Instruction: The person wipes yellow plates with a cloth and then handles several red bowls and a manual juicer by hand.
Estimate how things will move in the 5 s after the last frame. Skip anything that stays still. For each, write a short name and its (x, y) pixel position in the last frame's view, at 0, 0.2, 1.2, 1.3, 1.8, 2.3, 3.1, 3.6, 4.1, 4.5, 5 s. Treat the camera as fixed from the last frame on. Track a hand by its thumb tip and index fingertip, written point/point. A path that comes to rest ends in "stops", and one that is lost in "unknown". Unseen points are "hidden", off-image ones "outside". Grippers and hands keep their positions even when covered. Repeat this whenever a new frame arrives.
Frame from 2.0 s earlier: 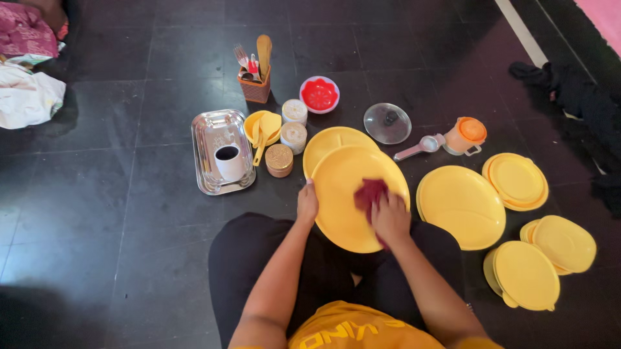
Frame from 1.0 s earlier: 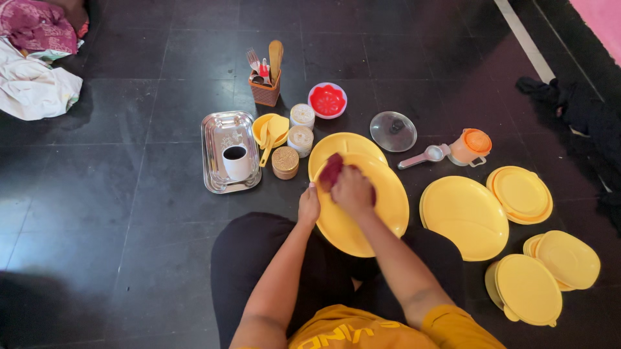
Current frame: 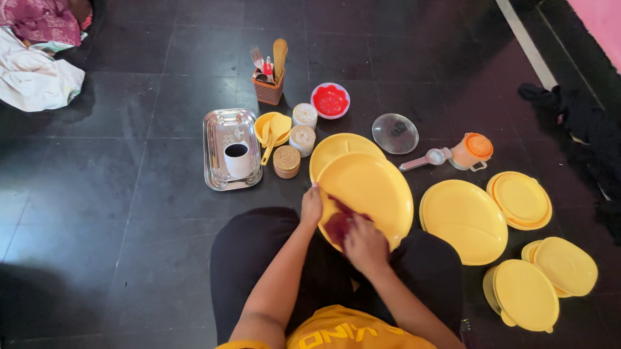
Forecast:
maroon cloth: (341, 225) (379, 184) (327, 177) (331, 196) (343, 209) (374, 219) (372, 222) (373, 221) (372, 221) (374, 222) (362, 183)
left hand: (315, 183)/(322, 191) (316, 182)/(322, 191) (315, 182)/(322, 191) (314, 181)/(320, 185) (333, 184)/(328, 181) (332, 188)/(327, 185) (332, 189)/(328, 185) (332, 188)/(328, 184) (332, 188)/(327, 185) (331, 185)/(327, 185) (316, 181)/(323, 188)
right hand: (348, 234)/(351, 221) (376, 196)/(383, 189) (330, 188)/(335, 185) (322, 211)/(324, 200) (354, 202)/(364, 183) (449, 286)/(457, 282) (448, 285)/(456, 276) (456, 285)/(458, 275) (447, 288)/(459, 275) (471, 234)/(483, 227) (346, 196)/(351, 185)

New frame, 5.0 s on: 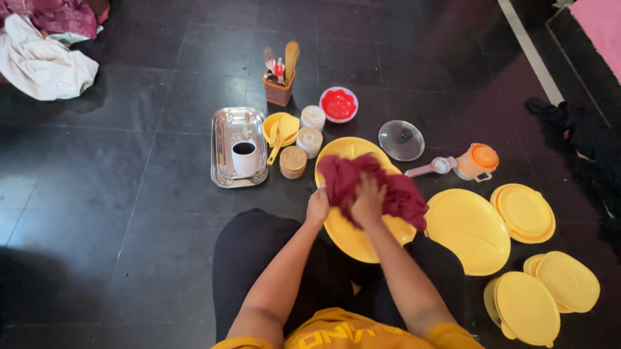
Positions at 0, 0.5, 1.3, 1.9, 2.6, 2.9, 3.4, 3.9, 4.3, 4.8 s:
maroon cloth: (369, 188) (359, 218) (340, 207) (369, 182) (376, 189) (346, 215) (351, 186) (360, 229) (425, 232) (340, 194)
right hand: (352, 201)/(358, 190) (344, 236)/(343, 221) (327, 227)/(336, 213) (370, 175)/(373, 165) (366, 187)/(372, 177) (339, 231)/(339, 216) (343, 188)/(346, 176) (362, 246)/(365, 224) (424, 220)/(427, 211) (331, 210)/(335, 190)

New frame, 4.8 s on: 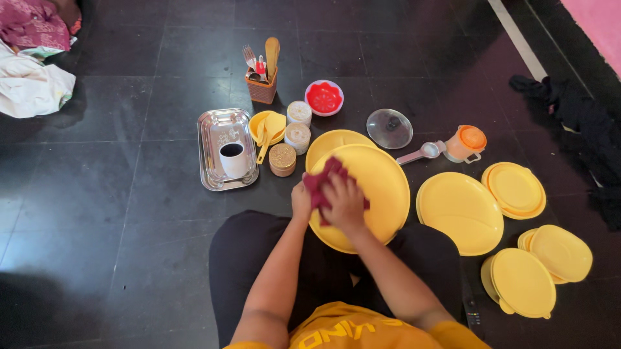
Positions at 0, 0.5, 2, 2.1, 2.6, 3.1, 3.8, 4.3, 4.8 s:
maroon cloth: (330, 187) (363, 212) (347, 169) (347, 173) (346, 212) (332, 180) (331, 178) (401, 178) (451, 205)
plain yellow plate: (358, 199) (356, 199) (360, 203) (360, 204) (361, 201) (357, 205) (357, 202) (360, 203) (395, 172)
left hand: (306, 175)/(316, 183) (306, 174)/(312, 190) (307, 176)/(315, 189) (308, 176)/(314, 191) (309, 177)/(315, 191) (308, 177)/(313, 192) (310, 177)/(317, 184) (314, 177)/(319, 187) (319, 179)/(312, 173)
right hand: (322, 204)/(324, 184) (352, 238)/(359, 213) (353, 152)/(355, 144) (353, 158)/(358, 149) (342, 236)/(340, 221) (322, 193)/(325, 179) (320, 191)/(322, 177) (387, 159)/(388, 158) (435, 199)/(444, 182)

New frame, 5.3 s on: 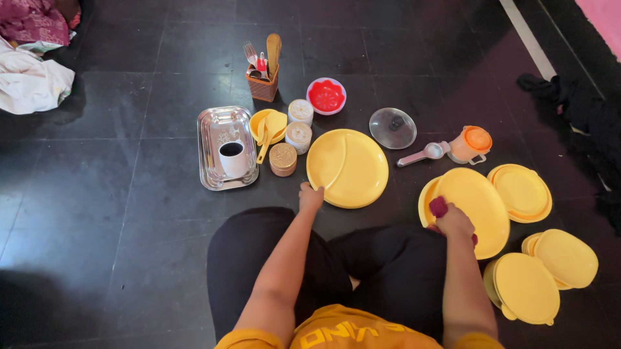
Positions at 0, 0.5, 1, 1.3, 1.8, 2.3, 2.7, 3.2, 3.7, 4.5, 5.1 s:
maroon cloth: (442, 212) (435, 204) (444, 196) (478, 207) (385, 218) (332, 231) (373, 191) (368, 235) (336, 232) (341, 238) (337, 225)
divided yellow plate: (347, 169) (347, 168) (346, 171) (343, 170) (360, 213) (361, 212) (360, 214) stops
left hand: (322, 187)/(306, 184) (326, 183)/(308, 185) (319, 185)/(309, 181) (326, 178)/(314, 167) (315, 192)/(320, 189) (308, 186)/(317, 190) stops
right hand: (437, 216)/(447, 205) (429, 213)/(443, 200) (442, 206)/(455, 191) (480, 226)/(489, 199) (389, 236)/(391, 207) (313, 237)/(317, 221) (365, 186)/(372, 168) (360, 239)/(368, 219) (317, 227)/(320, 210) (328, 239)/(330, 223) (317, 218)/(321, 204)

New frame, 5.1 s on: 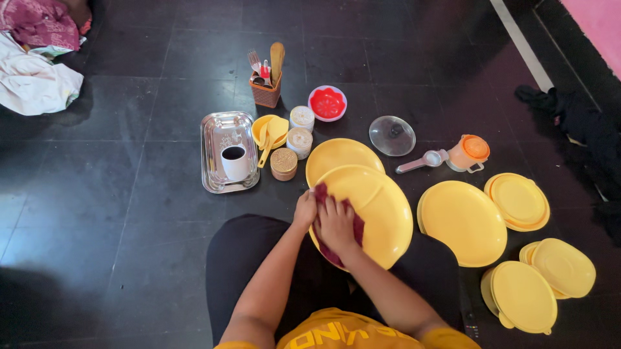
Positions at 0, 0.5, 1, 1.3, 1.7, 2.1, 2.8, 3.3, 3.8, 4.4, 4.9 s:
maroon cloth: (337, 225) (366, 204) (339, 200) (343, 229) (340, 205) (389, 208) (382, 191) (345, 237) (424, 210) (382, 184) (348, 222)
right hand: (317, 218)/(321, 204) (362, 191)/(361, 185) (328, 209)/(327, 195) (328, 255)/(334, 233) (320, 217)/(325, 207) (376, 214)/(380, 200) (369, 195)/(374, 186) (337, 252)/(333, 236) (404, 217)/(417, 206) (365, 190)/(373, 176) (329, 235)/(332, 216)

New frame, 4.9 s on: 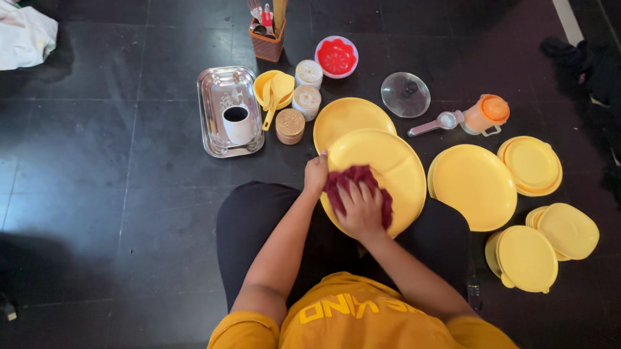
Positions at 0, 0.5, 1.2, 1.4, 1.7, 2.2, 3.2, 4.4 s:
maroon cloth: (357, 192) (416, 154) (473, 172) (474, 173) (450, 186) (474, 222) hidden (475, 254)
divided yellow plate: (373, 184) (369, 182) (442, 127) (469, 147) (470, 188) (471, 186) (468, 187) (364, 137)
left hand: (324, 151)/(329, 165) (327, 147)/(325, 167) (325, 157)/(312, 156) (326, 159)/(313, 159) (328, 163)/(315, 163) (332, 160)/(315, 157) (331, 160)/(318, 158) (318, 144)/(305, 148)
right hand: (336, 205)/(340, 186) (399, 161)/(414, 149) (456, 169)/(472, 158) (458, 177)/(473, 165) (431, 186)/(443, 179) (477, 212)/(485, 223) (473, 211)/(472, 214) (397, 148)/(393, 149)

